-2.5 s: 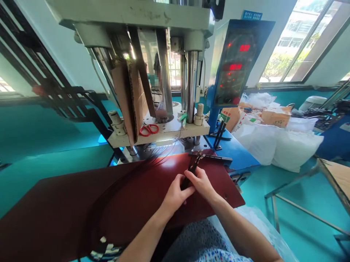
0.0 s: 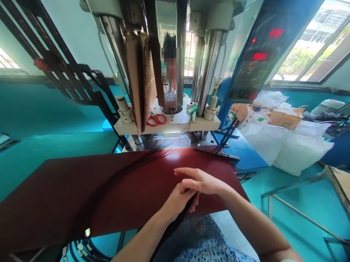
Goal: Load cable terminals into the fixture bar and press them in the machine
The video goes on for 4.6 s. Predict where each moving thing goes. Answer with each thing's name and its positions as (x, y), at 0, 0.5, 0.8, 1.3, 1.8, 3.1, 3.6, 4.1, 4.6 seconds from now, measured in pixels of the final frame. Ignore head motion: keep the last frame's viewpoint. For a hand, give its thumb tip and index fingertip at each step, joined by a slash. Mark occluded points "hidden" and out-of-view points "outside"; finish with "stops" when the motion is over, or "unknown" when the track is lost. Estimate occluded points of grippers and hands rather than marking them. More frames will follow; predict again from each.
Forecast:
black cable bundle with metal terminals: (185, 209) (173, 194) (178, 193) (186, 189) (184, 187) (182, 186) (183, 186) (173, 208) (171, 213)
slotted metal fixture bar: (217, 154) (215, 157) (198, 166) (195, 170) (191, 169) (190, 170) (188, 169) stops
left hand: (197, 184)/(198, 198) (181, 180)/(182, 184) (187, 186)/(184, 188) (197, 188)/(195, 194) (192, 184)/(190, 188) (192, 184)/(190, 188) (189, 183)/(188, 185) stops
right hand: (183, 180)/(174, 170) (232, 167)/(229, 165) (207, 182)/(206, 180) (202, 178)/(194, 174) (198, 179)/(192, 175) (197, 180)/(192, 175) (195, 181)/(189, 176) (197, 181)/(192, 172) (194, 183)/(190, 172)

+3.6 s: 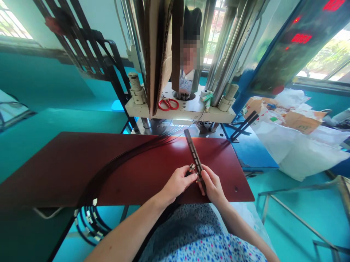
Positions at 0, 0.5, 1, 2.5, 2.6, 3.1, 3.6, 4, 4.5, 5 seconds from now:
black cable bundle with metal terminals: (188, 174) (177, 192) (174, 196) (174, 195) (173, 196) (175, 196) (174, 196) (173, 195) stops
slotted metal fixture bar: (196, 159) (197, 160) (195, 161) (191, 162) stops
left hand: (197, 172)/(195, 174) (198, 171)/(192, 174) (200, 172)/(194, 173) (194, 166)/(190, 170) (193, 165)/(189, 168) (187, 163)/(184, 166) (188, 161)/(184, 167) (188, 161)/(183, 167) (188, 160)/(184, 166) (175, 152)/(175, 155)

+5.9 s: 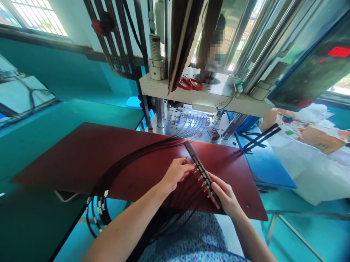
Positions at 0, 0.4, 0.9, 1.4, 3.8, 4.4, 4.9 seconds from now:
black cable bundle with metal terminals: (180, 199) (179, 199) (179, 198) (179, 198) (189, 187) stops
black cable bundle with metal terminals: (123, 162) (123, 162) (123, 162) (123, 162) (149, 154) (193, 157) (197, 173)
slotted metal fixture bar: (202, 173) (201, 173) (202, 174) (201, 173) (207, 179) stops
slotted metal fixture bar: hidden hidden hidden hidden hidden (198, 126) (210, 141)
left hand: (195, 167)/(188, 168) (195, 163)/(191, 167) (193, 162)/(189, 166) (192, 162)/(188, 166) (187, 133)/(184, 131) (210, 147)/(211, 154) (218, 172)/(215, 180)

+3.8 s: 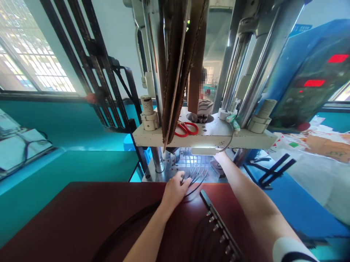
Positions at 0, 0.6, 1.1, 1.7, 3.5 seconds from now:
black cable bundle with metal terminals: (148, 211) (209, 217) (224, 255) outside hidden
slotted metal fixture bar: hidden (201, 169) (219, 188) (258, 197) (252, 210)
left hand: (190, 179)/(187, 174) (223, 202)/(225, 210) (244, 247)/(243, 261) outside (140, 185)/(142, 186)

